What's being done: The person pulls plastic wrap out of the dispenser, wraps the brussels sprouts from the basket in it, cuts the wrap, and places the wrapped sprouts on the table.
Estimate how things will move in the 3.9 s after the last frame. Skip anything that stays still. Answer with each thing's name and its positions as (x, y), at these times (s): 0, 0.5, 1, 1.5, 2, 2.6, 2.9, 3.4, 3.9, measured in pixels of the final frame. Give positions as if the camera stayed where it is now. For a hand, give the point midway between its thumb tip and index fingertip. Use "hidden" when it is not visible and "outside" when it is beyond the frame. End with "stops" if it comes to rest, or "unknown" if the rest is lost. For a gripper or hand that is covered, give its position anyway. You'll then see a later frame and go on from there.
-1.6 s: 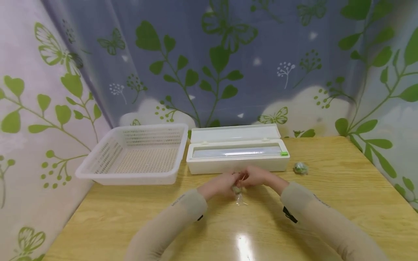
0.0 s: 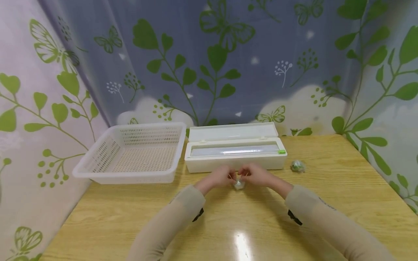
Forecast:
brussels sprout in plastic wrap: (239, 184) (241, 190) (241, 191) (241, 191) (241, 189) (242, 189) (240, 188) (272, 179) (300, 180)
left hand: (234, 179) (238, 188) (237, 189) (237, 189) (235, 187) (237, 188) (237, 187) (221, 180) (209, 182)
right hand: (238, 175) (241, 185) (242, 189) (240, 189) (241, 183) (239, 185) (240, 184) (271, 174) (297, 173)

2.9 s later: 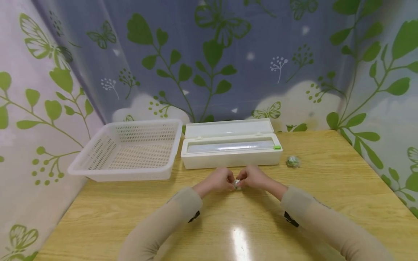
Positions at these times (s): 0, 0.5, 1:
brussels sprout in plastic wrap: (236, 184) (267, 174) (295, 175)
left hand: (233, 183) (217, 176) (206, 178)
right hand: (236, 180) (267, 169) (292, 168)

